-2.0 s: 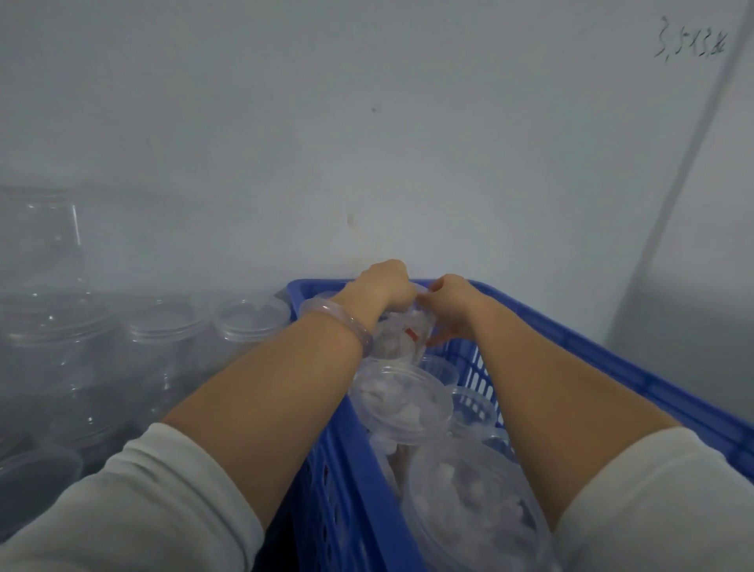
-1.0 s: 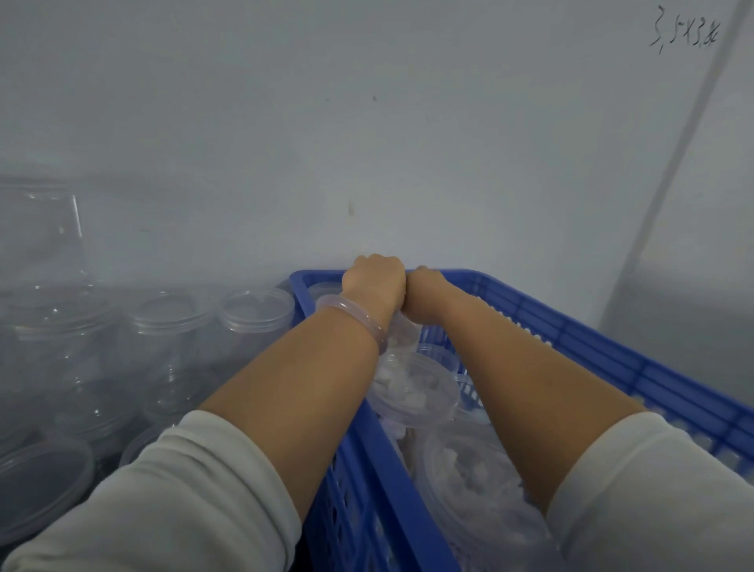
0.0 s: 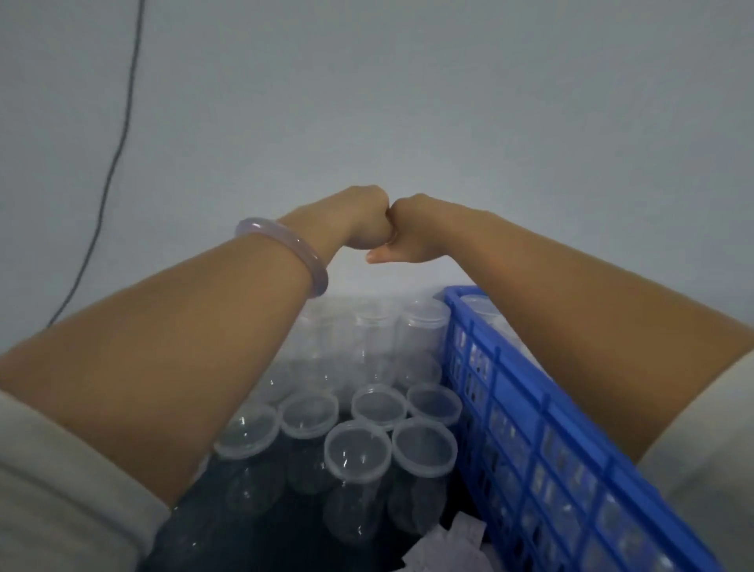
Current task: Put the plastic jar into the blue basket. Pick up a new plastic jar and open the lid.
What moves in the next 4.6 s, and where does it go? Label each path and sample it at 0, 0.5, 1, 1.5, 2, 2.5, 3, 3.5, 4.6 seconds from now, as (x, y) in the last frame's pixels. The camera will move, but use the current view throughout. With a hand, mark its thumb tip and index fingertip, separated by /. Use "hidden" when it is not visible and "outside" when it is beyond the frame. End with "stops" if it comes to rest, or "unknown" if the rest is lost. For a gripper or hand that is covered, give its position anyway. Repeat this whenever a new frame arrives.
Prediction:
clear plastic jar: (251, 469) (251, 469) (235, 448) (247, 446) (313, 521) (314, 562) outside outside outside
clear round jar lid: (245, 429) (245, 429) (210, 427) (224, 427) (290, 517) (286, 542) (275, 563) outside outside
left hand: (374, 228)/(373, 233) (195, 463)/(208, 462) (189, 514)/(143, 475) (204, 525)/(148, 496) outside outside outside outside outside
right hand: (363, 254)/(379, 236) (208, 481)/(209, 466) (194, 529)/(208, 518) (171, 556)/(219, 499) outside outside outside/(207, 565) outside outside

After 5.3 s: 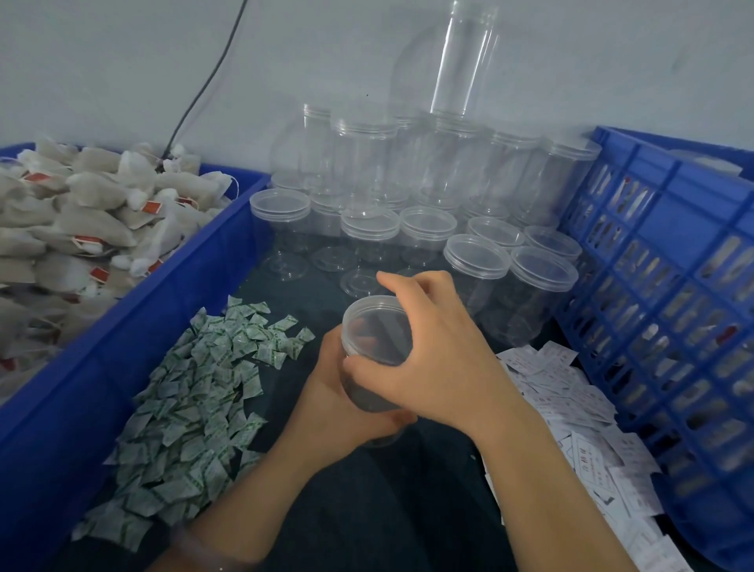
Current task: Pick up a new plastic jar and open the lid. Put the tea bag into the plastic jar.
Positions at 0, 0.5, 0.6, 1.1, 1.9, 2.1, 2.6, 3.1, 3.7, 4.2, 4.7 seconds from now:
clear plastic jar: (378, 380) (378, 379) (378, 379) (312, 333) (295, 364) (272, 364) (258, 341) (250, 339) (258, 343) (271, 346) (282, 356)
clear round jar lid: (383, 330) (382, 328) (383, 325) (387, 360) (376, 365) stops
white tea bag with red tag: hidden hidden hidden hidden hidden hidden (160, 218) (168, 199) (252, 369) (257, 372) (265, 383)
left hand: (412, 417)/(374, 326) (412, 418)/(374, 328) (412, 422)/(375, 330) (358, 374)/(300, 288) (225, 301)/(243, 273) (230, 206)/(249, 165) (156, 234)/(156, 233) (165, 201)/(164, 211) (194, 209)/(203, 217) (167, 270)/(167, 264) (173, 264)/(167, 251)
right hand: (341, 364)/(370, 268) (331, 370)/(359, 269) (338, 344)/(364, 273) (412, 314)/(396, 332) (257, 440)/(300, 309) (213, 428)/(266, 298) (202, 407)/(286, 288) (204, 403)/(273, 290) (213, 397)/(279, 295) (234, 399)/(285, 309) (241, 412)/(298, 318)

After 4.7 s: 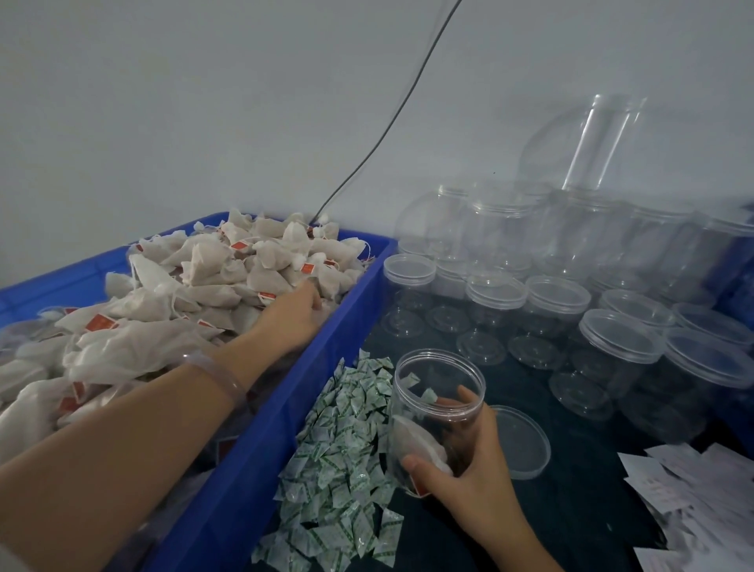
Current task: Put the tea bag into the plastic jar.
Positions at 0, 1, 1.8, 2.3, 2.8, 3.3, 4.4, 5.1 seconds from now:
white tea bag with red tag: (322, 309) (436, 422) (432, 424) hidden hidden hidden hidden hidden
white tea bag with red tag: hidden hidden (395, 294) (426, 441) (425, 440) (427, 441) (427, 453) (427, 455)
white tea bag with red tag: hidden hidden hidden hidden hidden (287, 305) (422, 422) (425, 425)
left hand: (324, 318)/(319, 306) (364, 284)/(373, 288) (411, 312)/(415, 282) (317, 284)/(316, 277) (282, 314)/(275, 297) (296, 325)/(277, 302) (447, 315)/(444, 324) (319, 284)/(314, 275)

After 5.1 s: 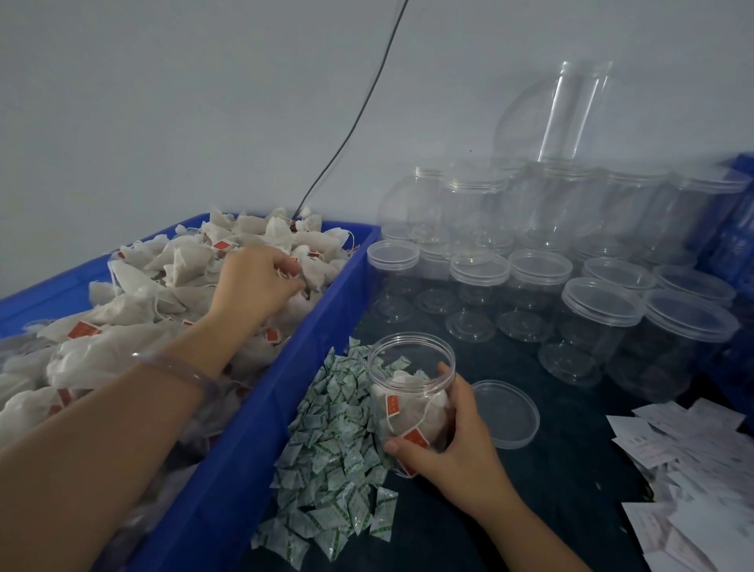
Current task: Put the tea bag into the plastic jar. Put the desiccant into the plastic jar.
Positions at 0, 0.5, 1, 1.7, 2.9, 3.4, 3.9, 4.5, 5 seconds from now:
clear plastic jar: (411, 403) (414, 409) (413, 406) (413, 410) (525, 467) hidden hidden (523, 486) (523, 478)
white tea bag with red tag: (295, 301) (441, 345) (430, 348) (415, 414) (524, 466) hidden hidden (526, 477) (519, 462)
small green desiccant packet: hidden hidden hidden hidden hidden (409, 378) (446, 395) (565, 450) (523, 519)
left hand: (301, 276)/(296, 267) (430, 339)/(438, 334) (415, 335)/(430, 325) (425, 381)/(430, 394) (471, 397)/(522, 407) unknown
right hand: (383, 454)/(425, 369) (384, 450)/(421, 367) (387, 445)/(425, 364) (384, 452)/(420, 365) (596, 426)/(507, 421) unknown

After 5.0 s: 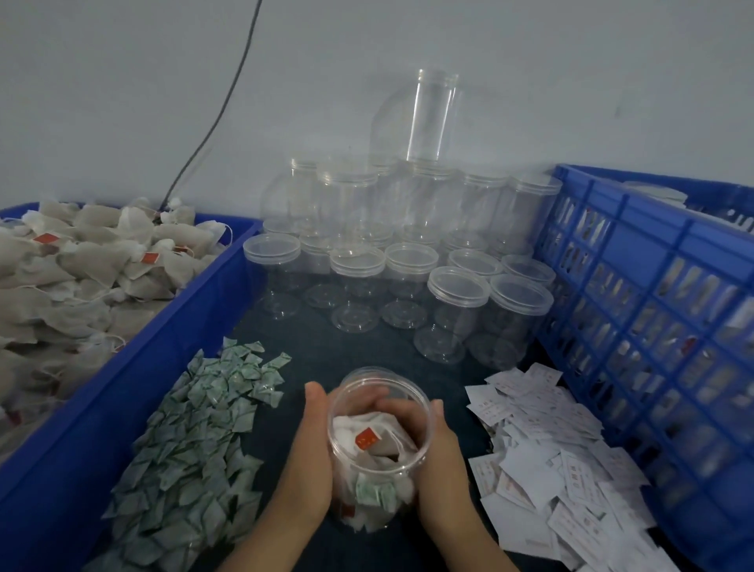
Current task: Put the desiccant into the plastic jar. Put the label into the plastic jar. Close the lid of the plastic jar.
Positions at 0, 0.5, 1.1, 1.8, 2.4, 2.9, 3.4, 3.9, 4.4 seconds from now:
clear plastic jar: (377, 454) (380, 446) (380, 443) (382, 444) (382, 446) (363, 431) stops
clear round jar lid: (371, 392) (371, 392) (371, 392) (371, 392) (371, 392) (367, 384) (388, 364) (384, 356) (381, 354)
white tea bag with red tag: (375, 439) (377, 433) (379, 431) (378, 432) (366, 433) (343, 421) stops
small green desiccant packet: (376, 492) (381, 483) (381, 484) (380, 483) (381, 482) (364, 467) stops
white paper label: hidden hidden (479, 399) (395, 348) (391, 433) (372, 415) stops
left hand: (318, 377)/(395, 391) (319, 378)/(388, 395) (324, 380)/(387, 392) (326, 382)/(393, 392) (320, 371)/(392, 391) (300, 370)/(362, 377) (302, 372)/(360, 377) (302, 362)/(368, 378) (299, 366)/(367, 379)
right hand: (417, 391)/(367, 411) (457, 392)/(455, 375) (486, 397)/(478, 414) (393, 330)/(390, 328) (372, 410)/(384, 400) (367, 406)/(374, 371) (378, 354)/(372, 338) (375, 346)/(378, 344) (364, 345)/(350, 334)

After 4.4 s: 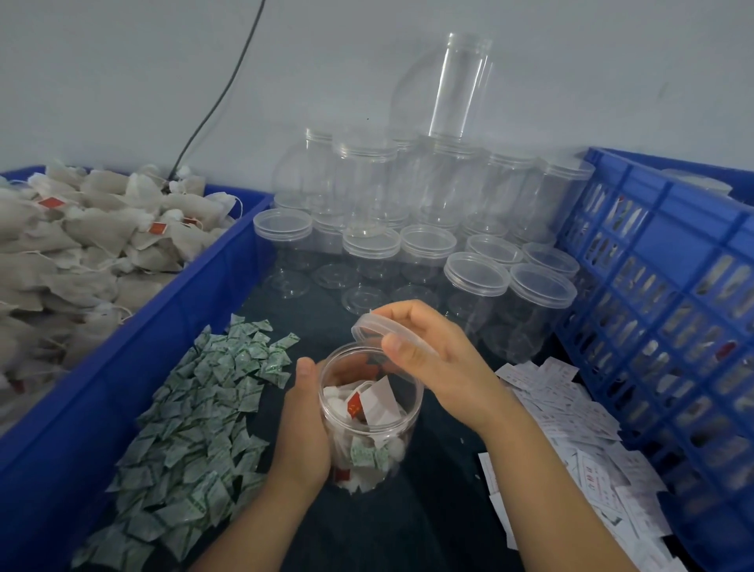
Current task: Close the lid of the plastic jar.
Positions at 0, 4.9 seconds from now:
clear plastic jar: (368, 419) (357, 443)
clear round jar lid: (396, 342) (356, 388)
left hand: (308, 349)/(377, 366) (341, 376)/(360, 374)
right hand: (379, 332)/(363, 319) (309, 425)/(302, 358)

